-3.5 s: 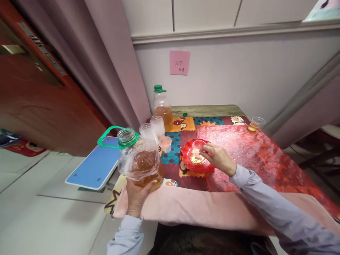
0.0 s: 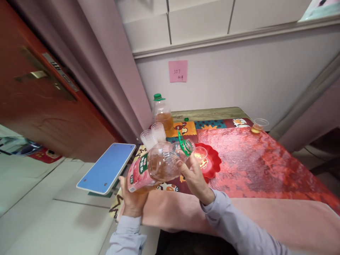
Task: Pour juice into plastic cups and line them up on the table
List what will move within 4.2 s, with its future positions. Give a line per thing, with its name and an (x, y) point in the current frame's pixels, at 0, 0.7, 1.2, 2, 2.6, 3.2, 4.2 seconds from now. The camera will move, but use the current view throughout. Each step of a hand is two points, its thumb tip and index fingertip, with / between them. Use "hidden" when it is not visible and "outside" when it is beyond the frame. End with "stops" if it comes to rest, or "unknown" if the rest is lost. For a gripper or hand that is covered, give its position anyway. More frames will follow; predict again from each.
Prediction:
left hand: (122, 176)/(141, 161) (125, 174)/(136, 165) (125, 172)/(138, 165) (125, 172)/(136, 165) (125, 169)/(136, 163) (126, 167)/(136, 162) (127, 164)/(137, 160)
right hand: (177, 159)/(175, 146) (185, 155)/(180, 148) (186, 155)/(182, 149) (188, 154)/(182, 150) (189, 153)/(183, 149) (190, 152)/(184, 149) (191, 151)/(184, 149)

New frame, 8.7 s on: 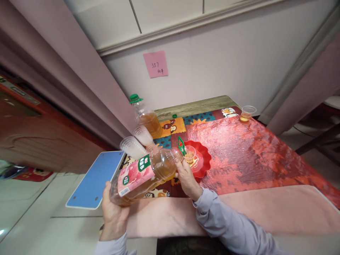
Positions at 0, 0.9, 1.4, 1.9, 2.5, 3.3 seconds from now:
open juice bottle with pink label and green handle: (146, 174) (145, 174) (145, 173) (149, 171) (146, 178) (137, 173)
left hand: (108, 180)/(120, 173) (108, 180)/(121, 172) (108, 179)/(121, 172) (116, 183)/(129, 172) (126, 194)/(126, 180) (144, 194)/(130, 187)
right hand: (175, 157)/(169, 153) (175, 156)/(170, 153) (174, 157)/(170, 152) (169, 160)/(169, 154) (151, 171)/(161, 166) (189, 161)/(191, 144)

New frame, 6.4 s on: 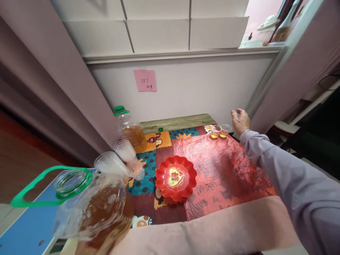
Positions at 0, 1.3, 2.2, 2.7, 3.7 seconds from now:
open juice bottle with pink label and green handle: (98, 211) (109, 207) stops
clear plastic cup: (136, 170) (138, 170) (176, 174) (176, 171) (175, 173)
left hand: (118, 223)/(104, 215) (120, 231)/(104, 217) (120, 227)/(104, 215) (121, 228)/(104, 216) (123, 229)/(104, 217)
right hand: (232, 111)/(236, 110) (142, 173)/(143, 173) (179, 176)/(180, 175) (155, 186)/(153, 178) (172, 174)/(177, 158)

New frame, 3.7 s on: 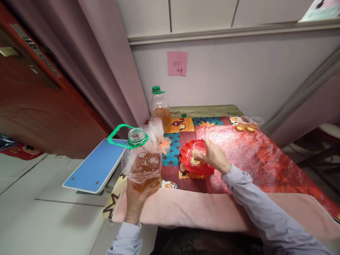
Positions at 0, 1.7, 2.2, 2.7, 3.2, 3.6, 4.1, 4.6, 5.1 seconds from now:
open juice bottle with pink label and green handle: (143, 164) (173, 163) (159, 166) (154, 171) (157, 168) (156, 168) (158, 166) stops
left hand: (156, 182)/(141, 171) (147, 169)/(152, 164) (128, 170)/(138, 162) (117, 176)/(129, 168) (124, 174)/(130, 164) (124, 172)/(132, 164) (125, 169)/(134, 162) (127, 169)/(135, 162) (129, 170)/(135, 161)
right hand: (195, 153)/(200, 140) (195, 160)/(192, 150) (190, 156)/(183, 147) (186, 156)/(179, 152) (190, 153)/(182, 151) (190, 152)/(182, 151) (192, 151)/(184, 150) (192, 151)/(183, 150) (192, 151)/(183, 153)

